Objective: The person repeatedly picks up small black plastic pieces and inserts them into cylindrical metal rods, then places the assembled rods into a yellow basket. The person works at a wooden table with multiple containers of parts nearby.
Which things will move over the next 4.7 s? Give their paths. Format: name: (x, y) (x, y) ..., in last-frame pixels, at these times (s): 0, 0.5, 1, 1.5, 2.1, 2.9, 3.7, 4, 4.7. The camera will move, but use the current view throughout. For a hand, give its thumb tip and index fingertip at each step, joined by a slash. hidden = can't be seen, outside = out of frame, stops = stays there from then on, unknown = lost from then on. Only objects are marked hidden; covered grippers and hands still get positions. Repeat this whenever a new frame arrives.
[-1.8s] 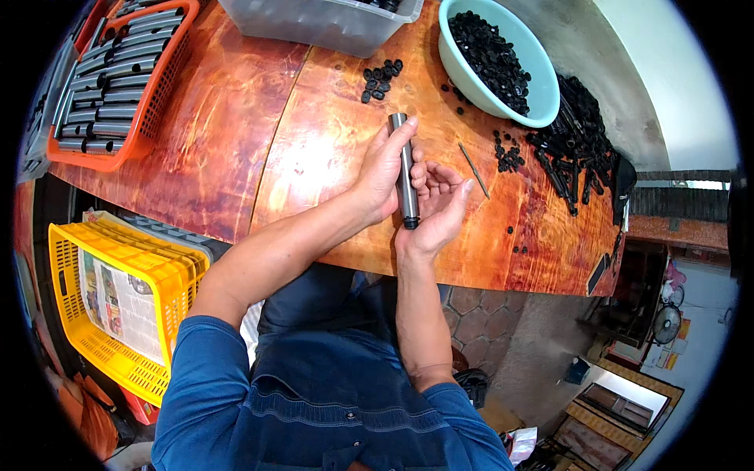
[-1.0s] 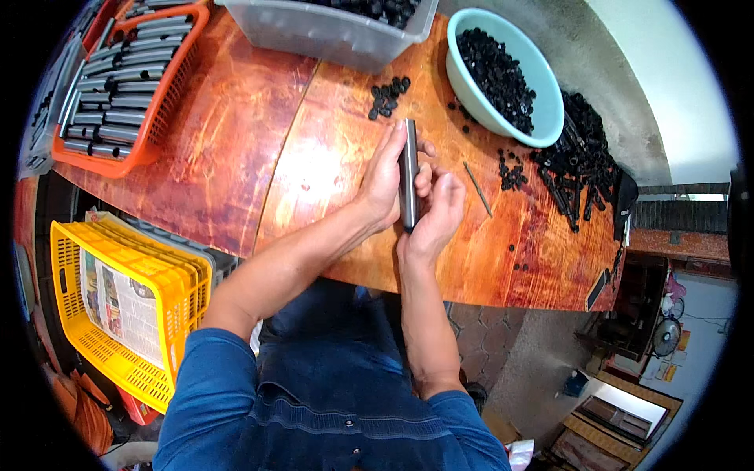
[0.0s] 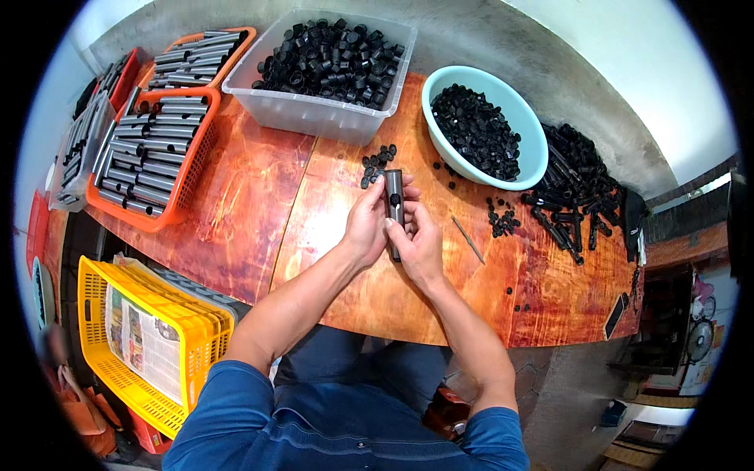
grey metal tube: (395, 214) (420, 204) (411, 194) (411, 188) (412, 186) (404, 204) (407, 208) (407, 208) (400, 217)
black plastic end cap: hidden hidden hidden hidden hidden (376, 155) (388, 171) (390, 173) (382, 185)
left hand: (377, 177)/(407, 179) (360, 173)/(387, 167) (363, 101)/(365, 90) (340, 104)/(339, 102) (342, 96)/(343, 91) (364, 145)/(383, 137) (377, 172)/(389, 158) (380, 172)/(393, 159) (380, 170)/(399, 170)
right hand: (388, 221)/(395, 212) (402, 217)/(414, 204) (400, 208)/(413, 193) (400, 205)/(413, 190) (401, 204)/(412, 189) (403, 218)/(414, 201) (404, 221)/(416, 204) (403, 223)/(414, 206) (401, 230)/(409, 210)

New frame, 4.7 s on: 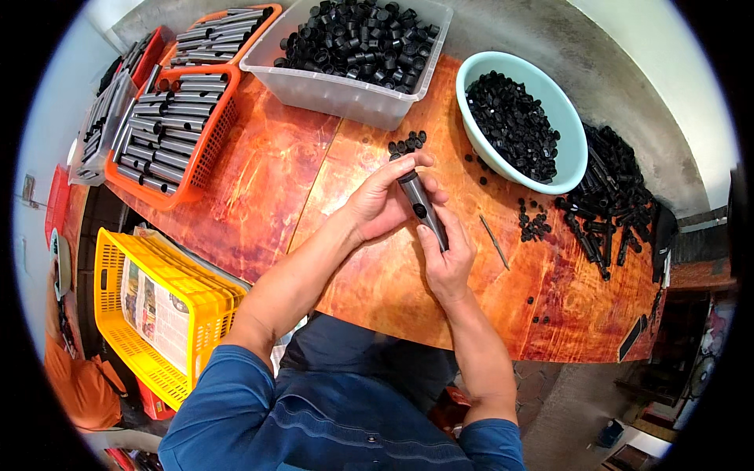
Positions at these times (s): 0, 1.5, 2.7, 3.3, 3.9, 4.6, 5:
grey metal tube: (423, 211) (426, 205) (432, 203) (372, 164) (364, 162) (361, 159) (367, 159)
left hand: (405, 159)/(426, 160) (410, 155)/(437, 159) (421, 167)/(430, 165) (369, 125)/(392, 111) (366, 125)/(386, 113) (361, 122)/(382, 111) (369, 124)/(391, 113)
right hand: (423, 225)/(433, 204) (424, 221)/(427, 208) (432, 219)/(432, 206) (331, 367)/(327, 349) (406, 295)/(413, 280) (458, 284)/(469, 271) (433, 320)/(442, 308)

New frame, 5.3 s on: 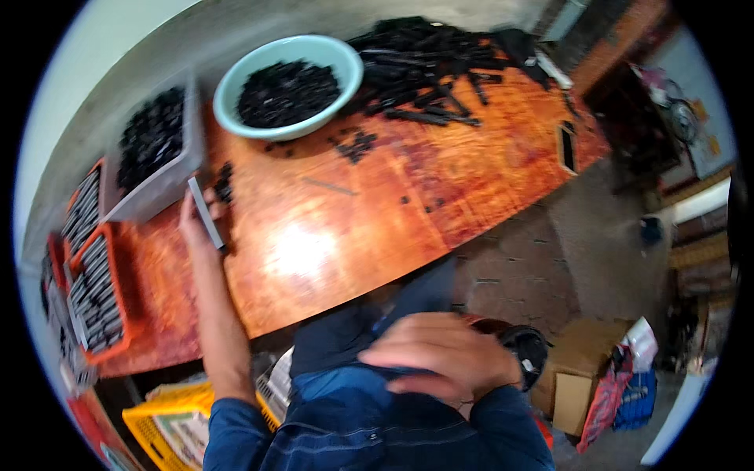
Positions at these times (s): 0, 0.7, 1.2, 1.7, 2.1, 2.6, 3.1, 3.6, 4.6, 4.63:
grey metal tube: (206, 214) (204, 212) (214, 210) (214, 205) (215, 205) (214, 204) (214, 202) (216, 202) (209, 208) (211, 207)
handful of small black plastic pieces: hidden hidden hidden (288, 103) (297, 85) (223, 167) (227, 186) stops
right hand: (393, 384)/(365, 361) (286, 251)/(245, 219) (289, 124)/(299, 91) (302, 104)/(299, 101) (297, 73)/(297, 68) (228, 153)/(230, 146) (240, 182)/(237, 175) (229, 163)/(235, 148) (264, 182)/(265, 166) (271, 179)/(270, 170)

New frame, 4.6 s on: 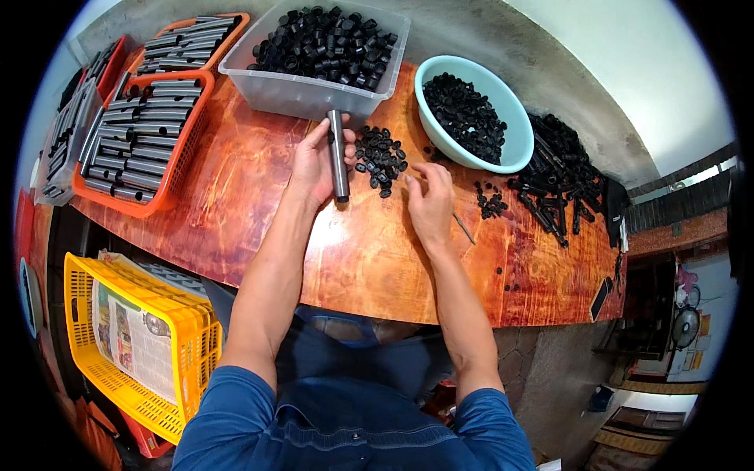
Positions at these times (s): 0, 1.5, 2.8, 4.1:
grey metal tube: (338, 155) (397, 200) (387, 196) (398, 192)
left hand: (326, 119)/(346, 118) (403, 178)/(417, 170) (389, 163)/(406, 166) (400, 176)/(408, 164)
right hand: (412, 177)/(416, 169) (416, 186)/(419, 179) (413, 184)/(409, 180) (395, 195)/(388, 187)

